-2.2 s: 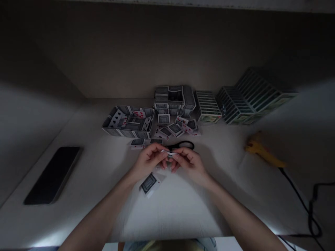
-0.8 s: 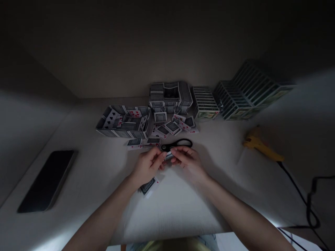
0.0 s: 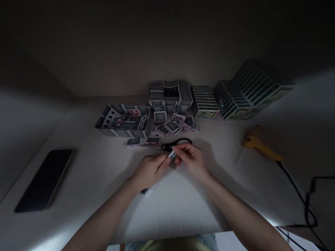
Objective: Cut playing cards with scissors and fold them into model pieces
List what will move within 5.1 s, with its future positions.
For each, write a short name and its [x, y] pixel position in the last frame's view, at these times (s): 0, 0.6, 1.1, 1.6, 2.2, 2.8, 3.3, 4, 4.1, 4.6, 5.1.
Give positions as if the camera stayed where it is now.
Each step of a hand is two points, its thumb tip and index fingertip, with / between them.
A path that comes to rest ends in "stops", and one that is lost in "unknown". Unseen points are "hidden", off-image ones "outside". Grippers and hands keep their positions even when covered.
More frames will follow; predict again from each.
small playing card piece: [172, 155] [168, 152] [169, 155] [170, 155] [171, 161] [171, 159] [172, 161] [173, 162] [172, 161] [170, 159] [170, 163]
left hand: [168, 161]/[167, 168] [168, 155]/[166, 165] [171, 162]/[172, 167] [171, 163]/[172, 170] [170, 163]/[171, 176] [171, 165]/[168, 169] [176, 165]/[176, 178] [177, 172]/[179, 179] [177, 170]/[174, 172] [174, 160]/[172, 168] [173, 158]/[172, 169]
right hand: [174, 148]/[174, 151] [172, 151]/[170, 150] [171, 152]/[172, 156] [169, 153]/[171, 155] [171, 155]/[175, 161] [168, 154]/[175, 161] [170, 154]/[175, 162] [175, 161]/[168, 165] [174, 160]/[167, 163] [172, 155]/[164, 158] [171, 151]/[171, 157]

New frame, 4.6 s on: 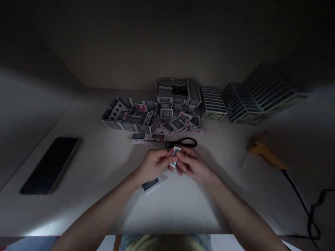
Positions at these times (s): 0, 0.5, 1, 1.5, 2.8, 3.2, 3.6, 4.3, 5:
small playing card piece: [175, 157] [175, 160] [175, 160] [174, 159] [171, 146] [173, 149] [173, 147] stops
left hand: [179, 158]/[176, 166] [177, 156]/[176, 167] [178, 155]/[179, 166] [178, 154]/[178, 162] [173, 143]/[171, 153] stops
right hand: [178, 153]/[169, 155] [177, 149]/[176, 155] [176, 148]/[177, 159] [176, 147]/[179, 159] [175, 145]/[175, 156] [174, 145]/[173, 153] stops

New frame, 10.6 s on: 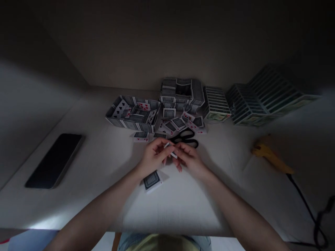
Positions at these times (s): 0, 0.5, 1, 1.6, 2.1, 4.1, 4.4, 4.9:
small playing card piece: [171, 150] [169, 146] [173, 145] [168, 142] [161, 136] hidden [159, 135] [166, 143]
black-handled scissors: [179, 139] [179, 139] [179, 139] [182, 142] [179, 151] [170, 148] [167, 140] [170, 146]
left hand: [173, 147]/[171, 147] [173, 146]/[170, 143] [173, 145]/[169, 152] [170, 143]/[167, 146] [158, 135]/[158, 144] unknown
right hand: [174, 149]/[175, 153] [173, 155]/[170, 152] [176, 147]/[172, 151] [190, 147]/[183, 138] [186, 156]/[183, 148] [169, 162]/[173, 153] [179, 150]/[175, 148] [177, 150]/[177, 156]

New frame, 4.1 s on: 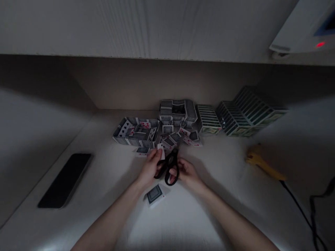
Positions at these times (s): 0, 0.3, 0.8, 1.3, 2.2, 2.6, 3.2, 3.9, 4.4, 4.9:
small playing card piece: hidden [160, 151] [167, 157] [164, 161] [170, 160] [156, 149] [148, 145] [152, 149] [155, 150] [156, 151]
black-handled scissors: [170, 162] [167, 154] [170, 160] [169, 162] [175, 161] [169, 163] [169, 168] stops
right hand: [170, 175]/[173, 167] [178, 163]/[175, 162] [176, 163]/[177, 169] [179, 167]/[178, 173] [178, 173]/[173, 175] [177, 181]/[168, 166] [177, 179]/[167, 168] [174, 176]/[165, 173] [173, 175]/[166, 175] [174, 173]/[167, 174]

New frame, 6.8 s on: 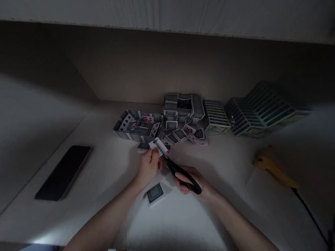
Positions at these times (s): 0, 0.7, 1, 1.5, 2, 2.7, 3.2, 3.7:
left hand: [158, 149]/[160, 163] [155, 147]/[157, 158] [155, 147]/[157, 158] [155, 147]/[157, 158] [156, 147]/[157, 157] [153, 146]/[155, 153] stops

